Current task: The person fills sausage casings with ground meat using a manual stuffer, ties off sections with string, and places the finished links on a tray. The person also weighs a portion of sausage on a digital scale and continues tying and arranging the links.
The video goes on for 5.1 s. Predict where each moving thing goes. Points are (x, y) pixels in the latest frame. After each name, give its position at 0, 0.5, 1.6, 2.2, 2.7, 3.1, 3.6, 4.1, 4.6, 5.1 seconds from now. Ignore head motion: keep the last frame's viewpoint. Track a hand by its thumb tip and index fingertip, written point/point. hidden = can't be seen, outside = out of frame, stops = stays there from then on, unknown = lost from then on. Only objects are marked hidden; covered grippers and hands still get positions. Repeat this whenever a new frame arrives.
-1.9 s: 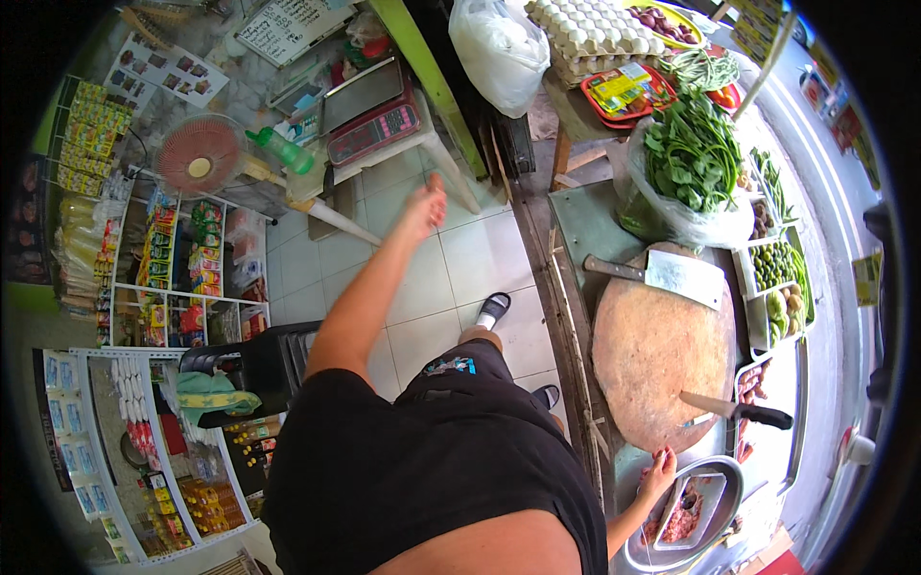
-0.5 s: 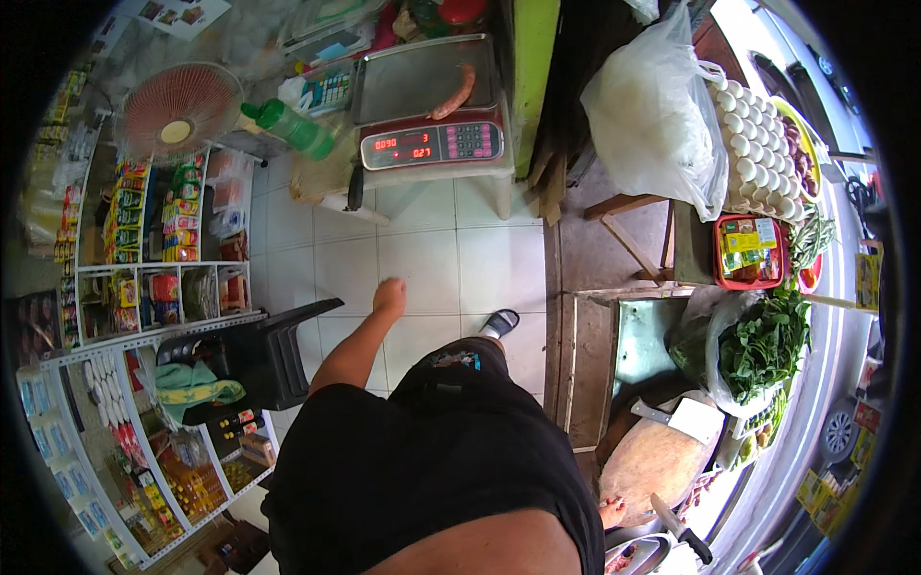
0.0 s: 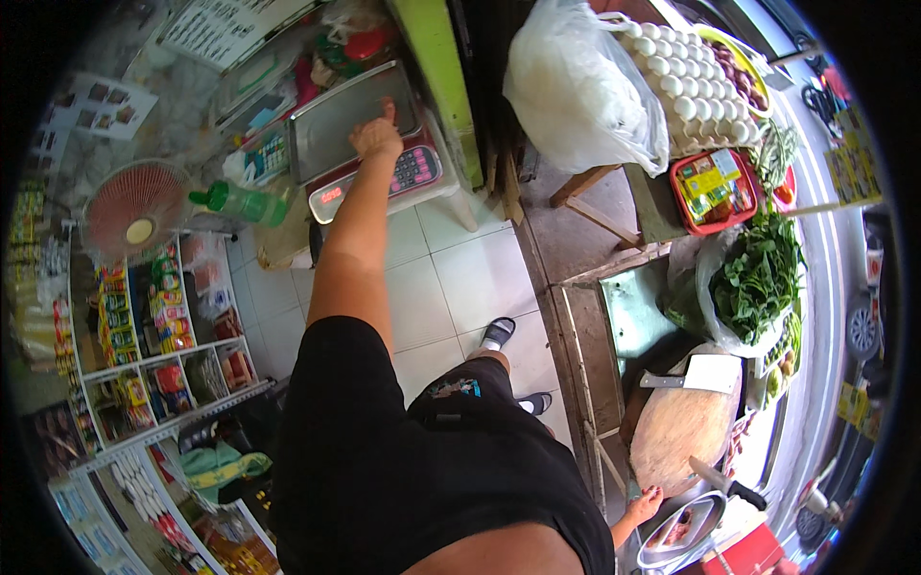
long sausage with two links: (386, 118) (486, 213) (647, 470) (656, 459) (670, 472) (661, 473) (649, 478) (644, 476) (641, 462) (651, 451)
left hand: (395, 123)/(390, 122) (490, 228)/(501, 241) (660, 499)/(651, 503) (664, 494)/(665, 481) (690, 491)/(678, 486) (694, 491)/(679, 493) (686, 494)/(680, 494) (676, 500)/(673, 493) (653, 489)/(663, 485) (665, 476)/(671, 474)
right hand: (654, 487)/(659, 486) (658, 490)/(665, 486) (669, 513)/(682, 499) (667, 528)/(666, 524) (691, 506)/(691, 502) (683, 497)/(684, 493) (676, 501)/(678, 497) (698, 515)/(693, 515) (685, 527)/(685, 521) (717, 529)/(713, 529)

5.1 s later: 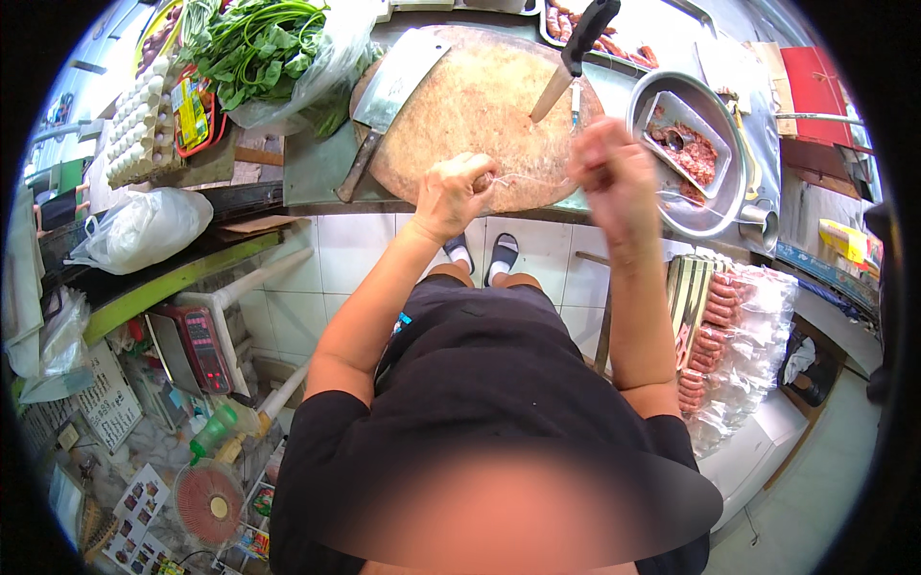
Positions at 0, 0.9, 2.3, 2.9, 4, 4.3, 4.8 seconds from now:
long sausage with two links: (482, 181) (469, 163) (424, 125) (446, 141) (464, 125) stops
bunch of short sausages: hidden hidden hidden hidden (614, 34) (603, 86) (595, 99)
long white string: (554, 175) (567, 172) (546, 112) (592, 129) (639, 182) stops
left hand: (489, 184)/(489, 174) (441, 147)/(469, 152) (425, 107)/(431, 112) (456, 141)/(456, 131) (619, 156)/(619, 143) (585, 74)/(596, 74) (606, 92)/(601, 88)
right hand: (605, 117)/(596, 128) (648, 161)/(637, 162) (605, 101)/(604, 99) (578, 135)/(581, 141) (607, 38)/(609, 31) (611, 101)/(606, 70) (622, 101)/(604, 86)

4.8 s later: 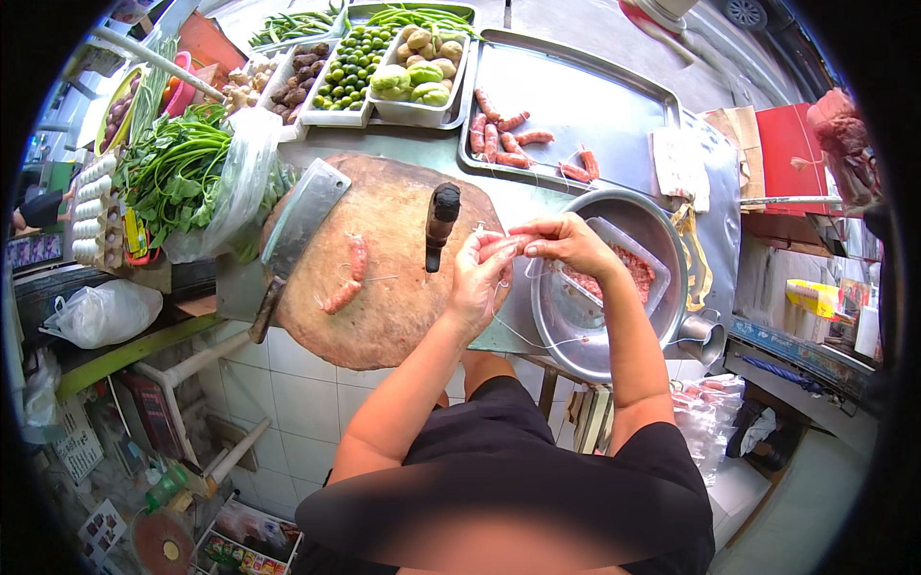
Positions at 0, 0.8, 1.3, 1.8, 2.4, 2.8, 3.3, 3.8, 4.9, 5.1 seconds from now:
bunch of short sausages: (492, 252) (491, 278) (492, 243) (488, 227) (521, 287) (516, 316) (512, 265) (541, 264) (548, 261) (535, 259)
left hand: (505, 245)/(502, 236) (510, 273)/(508, 260) (508, 239)/(505, 220) (503, 222)/(501, 210) (527, 295)/(530, 271) (517, 324)/(516, 307) (519, 271)/(526, 241) (543, 252)/(544, 242) (545, 265)/(549, 242) (539, 258)/(542, 233)
right hand: (524, 253)/(509, 231) (484, 130)/(498, 130) (521, 158)/(510, 139) (560, 256)/(549, 239) (478, 134)/(467, 117) (493, 145)/(492, 135) (569, 233)/(561, 213) (561, 269)/(564, 260) (565, 291)/(577, 257) (563, 292)/(562, 260)

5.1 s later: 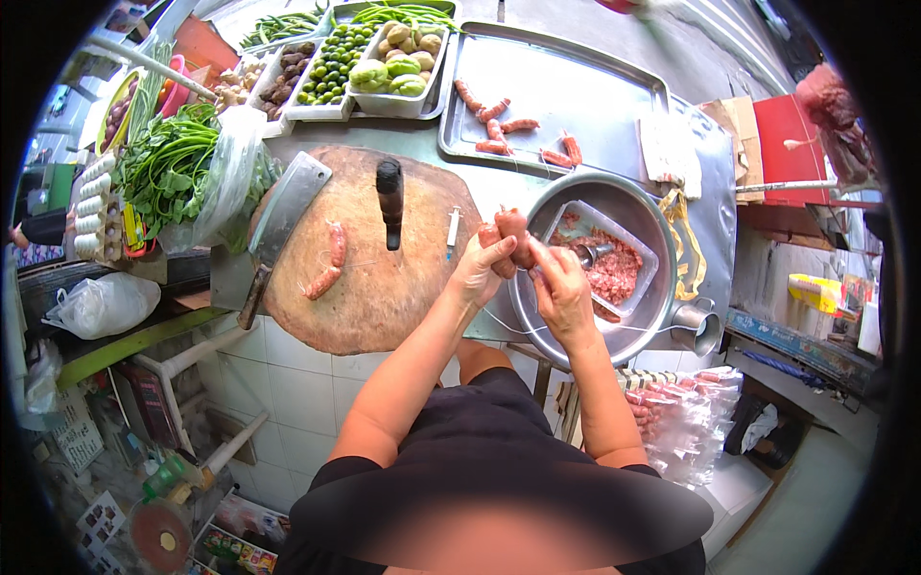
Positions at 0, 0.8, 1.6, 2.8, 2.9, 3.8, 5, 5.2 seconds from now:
bunch of short sausages: (508, 241) (487, 306) (541, 274) (507, 261) (509, 258) (428, 347) (438, 350) (467, 327)
short curved sausage: (520, 125) (520, 125) (520, 125) (586, 176) (593, 185) (530, 232) (421, 264) (421, 264)
left hand: (510, 239)/(517, 216) (472, 308)/(515, 278) (518, 267)/(547, 233) (466, 264)/(520, 224) (466, 259)/(519, 219) (391, 350)/(445, 306) (413, 357)/(457, 322) (439, 334)/(479, 292)
right hand: (538, 274)/(534, 241) (472, 96)/(467, 79) (570, 262)/(556, 246) (593, 168)/(570, 167) (604, 177)/(577, 176) (516, 234)/(524, 233) (509, 116)/(506, 107) (546, 139)/(542, 125)

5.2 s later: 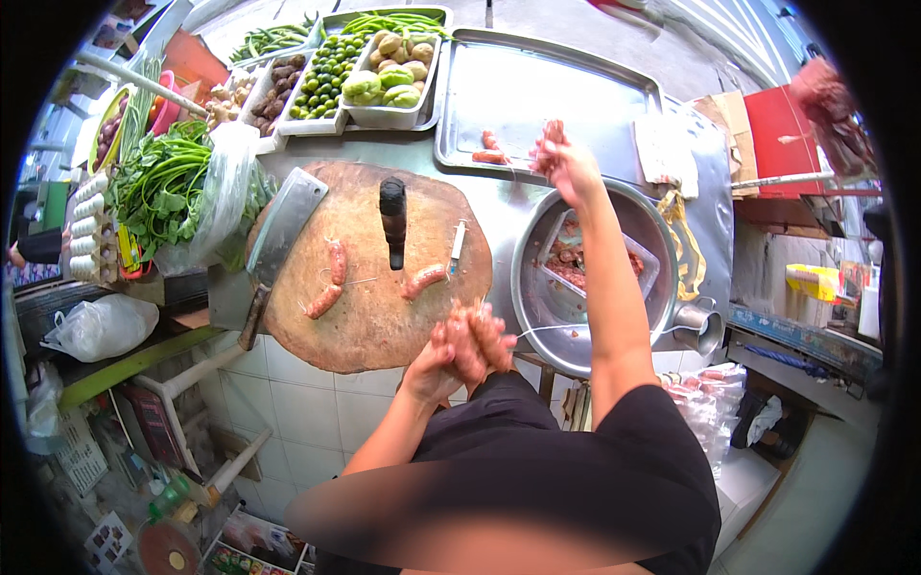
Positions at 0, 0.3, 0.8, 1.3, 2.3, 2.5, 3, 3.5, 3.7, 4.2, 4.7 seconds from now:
bunch of short sausages: (473, 342) (510, 281) (546, 288) (551, 286) (646, 347) (641, 352) (611, 294) (569, 254) (556, 246) (569, 261) (608, 311)
left hand: (446, 352)/(484, 306) (484, 279)/(517, 238) (509, 273)/(549, 242) (519, 285)/(567, 244) (668, 421)/(643, 277) (655, 426)/(644, 281) (580, 309)/(623, 240) (527, 247)/(588, 212) (512, 234)/(566, 201) (514, 229)/(573, 217) (611, 299)/(619, 272)
right hand: (544, 147)/(539, 133) (588, 277)/(577, 251) (576, 324)/(583, 321) (627, 344)/(619, 345) (698, 348)/(687, 316) (689, 334)/(676, 300) (685, 336)/(659, 263) (574, 323)/(612, 265) (605, 337)/(625, 303) (664, 350)/(662, 345) (645, 284)/(642, 287)

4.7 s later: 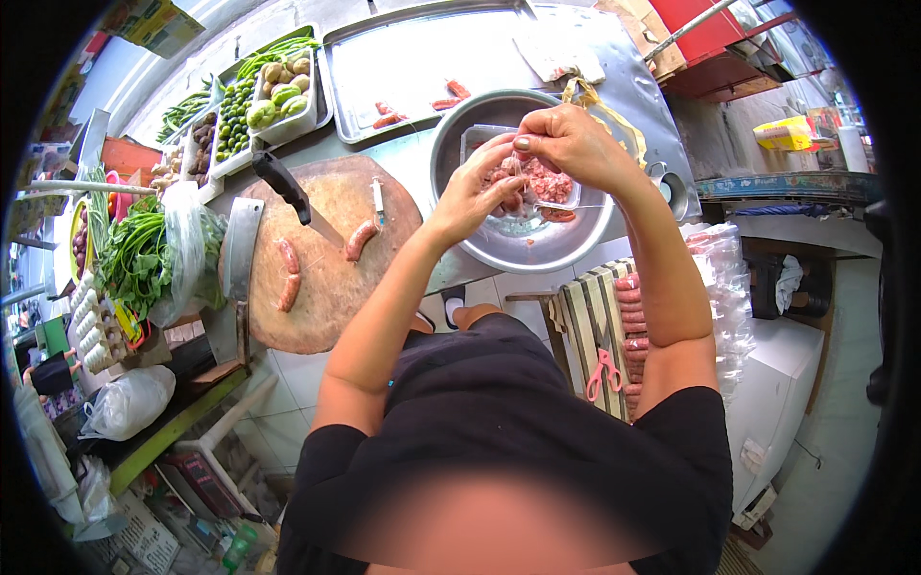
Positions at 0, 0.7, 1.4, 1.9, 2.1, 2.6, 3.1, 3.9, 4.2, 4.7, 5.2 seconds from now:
bunch of short sausages: (508, 187) (454, 191) (470, 201) (556, 186) (580, 212) (523, 230) (472, 232) (391, 271) stops
left hand: (510, 177)/(512, 154) (466, 146)/(474, 152) (491, 169)/(493, 172) (543, 161)/(546, 152) (628, 152)/(624, 141) (542, 203)/(540, 200) (464, 202)/(467, 201) (386, 241)/(391, 238) (384, 242)/(385, 243) (382, 244)/(390, 246) (375, 243)/(380, 244)
right hand: (517, 141)/(525, 149) (593, 200)/(585, 191) (527, 172)/(522, 179) (592, 168)/(588, 179) (611, 210)/(594, 209) (563, 185)/(557, 192) (506, 162)/(503, 152) (397, 248)/(402, 243) (392, 240)/(393, 243) (387, 240)/(394, 245) (385, 239)/(383, 244)

